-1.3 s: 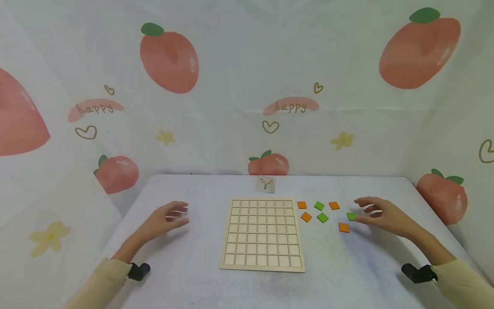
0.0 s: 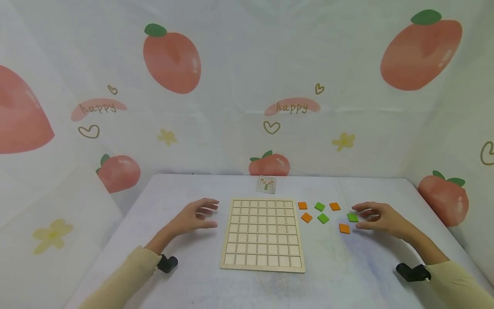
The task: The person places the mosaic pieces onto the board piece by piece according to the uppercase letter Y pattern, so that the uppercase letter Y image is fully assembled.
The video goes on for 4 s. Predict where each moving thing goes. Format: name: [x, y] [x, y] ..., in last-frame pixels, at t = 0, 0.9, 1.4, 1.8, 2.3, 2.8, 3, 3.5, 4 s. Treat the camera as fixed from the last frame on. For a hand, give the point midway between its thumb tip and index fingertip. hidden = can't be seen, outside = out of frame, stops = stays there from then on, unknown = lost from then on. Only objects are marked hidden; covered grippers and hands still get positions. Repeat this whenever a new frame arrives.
green square mosaic tile: [353, 217] [353, 218] [350, 219] [343, 215] [327, 215] [307, 225] [301, 229] [285, 236] [274, 240]
left hand: [215, 214] [229, 217] stops
right hand: [355, 219] [350, 222] [349, 222] [342, 218] [326, 218] [306, 229] [299, 233] [283, 240] [271, 245]

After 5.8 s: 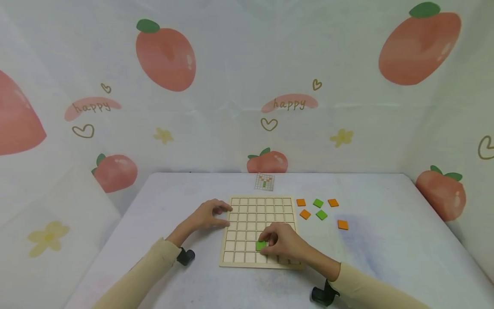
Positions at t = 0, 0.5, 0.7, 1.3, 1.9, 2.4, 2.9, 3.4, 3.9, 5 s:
right hand: [257, 251] [257, 250] [257, 250] [267, 249] [307, 237] [325, 224] [325, 215] [320, 217] stops

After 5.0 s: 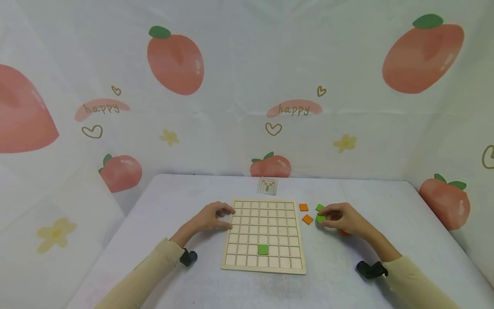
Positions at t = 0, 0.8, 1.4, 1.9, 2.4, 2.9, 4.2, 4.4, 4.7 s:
green square mosaic tile: [321, 219] [306, 224] [295, 233] [282, 234] [272, 236] [265, 237] stops
right hand: [319, 222] [304, 228] [292, 237] [280, 238] [269, 239] [260, 242] stops

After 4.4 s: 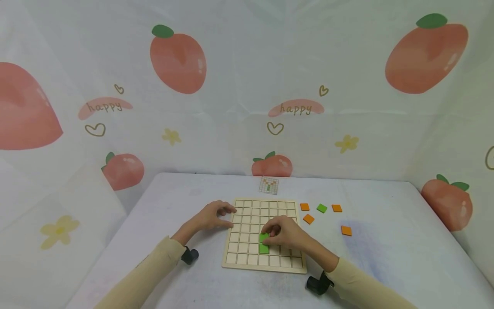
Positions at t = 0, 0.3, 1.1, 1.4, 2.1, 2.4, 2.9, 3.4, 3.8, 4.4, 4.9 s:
right hand: [259, 241] [261, 241] [279, 234] [298, 230] [325, 222] [329, 214] [324, 207] [320, 205] [318, 208] stops

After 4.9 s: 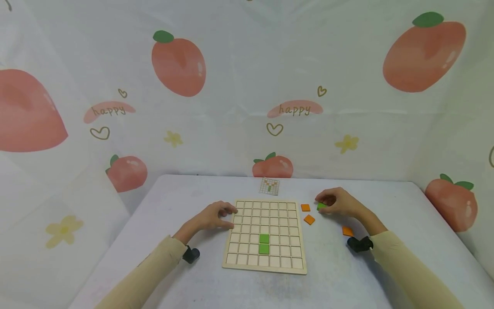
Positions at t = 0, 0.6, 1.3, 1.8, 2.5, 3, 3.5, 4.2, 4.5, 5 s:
green square mosaic tile: [322, 206] [316, 204] [304, 209] [295, 219] [278, 225] [270, 226] [265, 228] stops
right hand: [317, 208] [313, 206] [302, 212] [293, 223] [277, 228] [267, 230] [262, 231] [261, 231] [261, 231] [272, 227]

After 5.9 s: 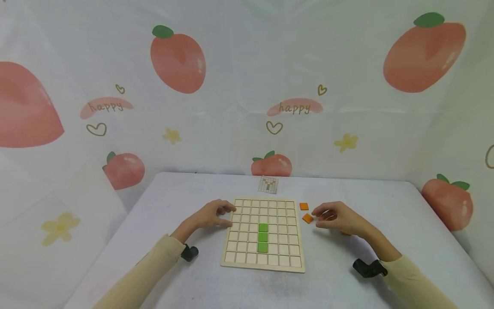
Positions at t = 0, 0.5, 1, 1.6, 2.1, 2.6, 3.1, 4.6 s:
orange square mosaic tile: [308, 218] [308, 218] [308, 218] [308, 219] [308, 218] [307, 216] [302, 214] [264, 213]
right hand: [313, 222] [313, 219] [307, 220] [306, 221] [307, 221] [306, 220] [301, 218] [263, 215]

